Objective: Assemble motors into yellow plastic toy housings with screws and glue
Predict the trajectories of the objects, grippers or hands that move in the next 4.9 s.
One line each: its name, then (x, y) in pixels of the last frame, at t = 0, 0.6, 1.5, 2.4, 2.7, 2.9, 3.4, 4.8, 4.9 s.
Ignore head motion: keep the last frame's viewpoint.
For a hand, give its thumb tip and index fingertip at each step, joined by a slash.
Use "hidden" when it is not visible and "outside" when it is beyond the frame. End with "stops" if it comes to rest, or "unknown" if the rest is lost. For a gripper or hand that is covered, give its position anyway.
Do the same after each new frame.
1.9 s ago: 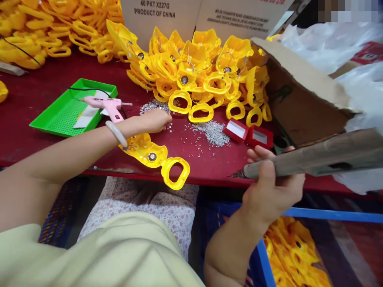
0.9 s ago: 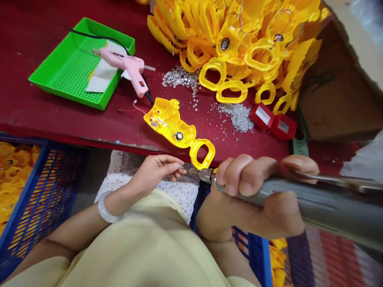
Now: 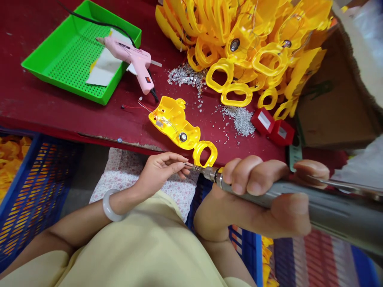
yellow plastic toy housing: (183, 135) (186, 132) (186, 132) (189, 137) stops
grey electric screwdriver: (299, 206) (307, 120) (288, 83) outside outside outside (340, 232) (301, 151) (292, 148)
left hand: (188, 163)/(187, 161) (183, 142)/(187, 143) (187, 141)/(187, 141) (198, 104)/(199, 105) (201, 105)/(202, 111) (210, 108)/(213, 115) (191, 169)/(185, 169) (188, 147)/(198, 127) (187, 147)/(197, 127)
right hand: (285, 190)/(307, 172) (247, 105)/(263, 101) (225, 93)/(233, 88) (303, 187)/(316, 164) (299, 194)/(303, 168) (291, 189)/(311, 175) (318, 213)/(350, 198) (258, 132)/(249, 125) (254, 132)/(253, 121)

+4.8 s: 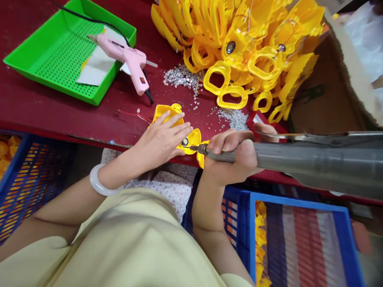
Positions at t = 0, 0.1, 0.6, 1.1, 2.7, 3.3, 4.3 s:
yellow plastic toy housing: (187, 140) (186, 140) (188, 140) (187, 139) (182, 139) (177, 139) (172, 142)
grey electric screwdriver: (293, 161) (283, 156) (254, 147) (300, 149) outside stops
left hand: (183, 150)/(193, 130) (182, 150)/(192, 130) (182, 150)/(192, 131) (182, 150)/(186, 140) (150, 116)/(158, 120) (166, 117)/(161, 122) (166, 112)/(165, 121)
right hand: (251, 139)/(242, 132) (247, 139)/(246, 128) (233, 137)/(237, 130) (244, 133)/(251, 126) (201, 159)/(202, 151) (189, 163)/(190, 161) (172, 125)/(170, 124)

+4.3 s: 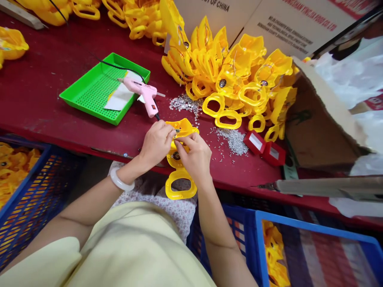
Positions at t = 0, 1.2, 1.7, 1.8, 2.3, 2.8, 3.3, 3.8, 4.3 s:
left hand: (173, 131)/(172, 138) (180, 139)/(186, 132) (180, 135)/(179, 136) (180, 135)/(180, 135) (181, 138)/(187, 131) (180, 135)/(179, 136) (179, 134)/(179, 135) (178, 133)/(176, 135) (177, 131)/(178, 133)
right hand: (178, 141)/(176, 140) (185, 136)/(183, 133) (184, 135)/(185, 130) (184, 135)/(185, 130) (187, 136)/(189, 128) (192, 136)/(189, 135) (184, 143)/(183, 147) (180, 146)/(179, 150) (182, 149)/(179, 144)

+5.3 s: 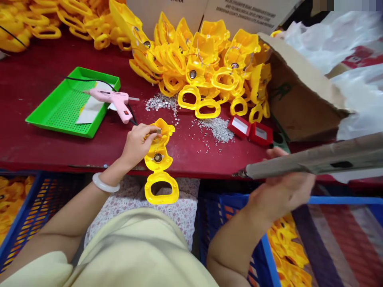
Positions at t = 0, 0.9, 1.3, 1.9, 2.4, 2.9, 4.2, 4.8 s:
grey electric screwdriver: (314, 160) (268, 110) (276, 202) (250, 216) (239, 207) (239, 200) (240, 171) (237, 161)
left hand: (156, 133)/(160, 132) (155, 133)/(156, 128) (173, 170)/(178, 173) (165, 176)/(164, 178) (164, 180)/(167, 180) (164, 178)/(166, 169) (161, 137)/(161, 132) (158, 137)/(165, 135)
right hand: (300, 169)/(305, 154) (229, 110)/(236, 108) (274, 186)/(278, 172) unknown

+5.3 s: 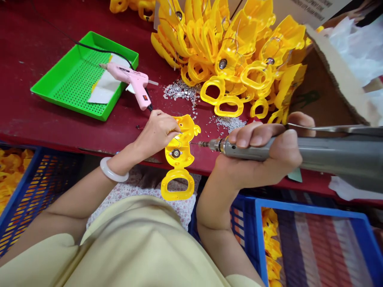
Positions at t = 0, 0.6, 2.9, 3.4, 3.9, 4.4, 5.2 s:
yellow plastic toy housing: (178, 152) (179, 154) (179, 154) (174, 154) (177, 139) (178, 144) (178, 144)
left hand: (176, 130)/(178, 135) (184, 131)/(178, 139) (172, 139)/(170, 145) (159, 133)/(155, 136) (147, 145)/(145, 149) (149, 148)/(149, 147) (167, 148)/(167, 149)
right hand: (286, 130)/(295, 120) (253, 106)/(267, 102) unknown

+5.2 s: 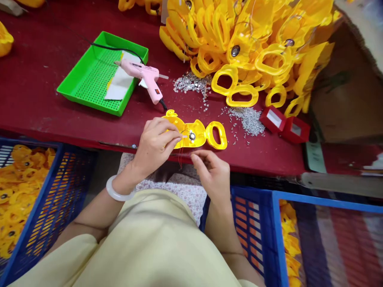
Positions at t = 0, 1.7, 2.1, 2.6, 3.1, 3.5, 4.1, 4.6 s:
left hand: (182, 137)/(181, 139) (180, 144)/(176, 144) stops
right hand: (190, 156)/(190, 155) (197, 133)/(200, 134) (209, 123)/(208, 128) (205, 128)/(204, 132) (203, 130)/(204, 134) (204, 127)/(201, 127) (210, 136)/(202, 131) (208, 136)/(202, 132)

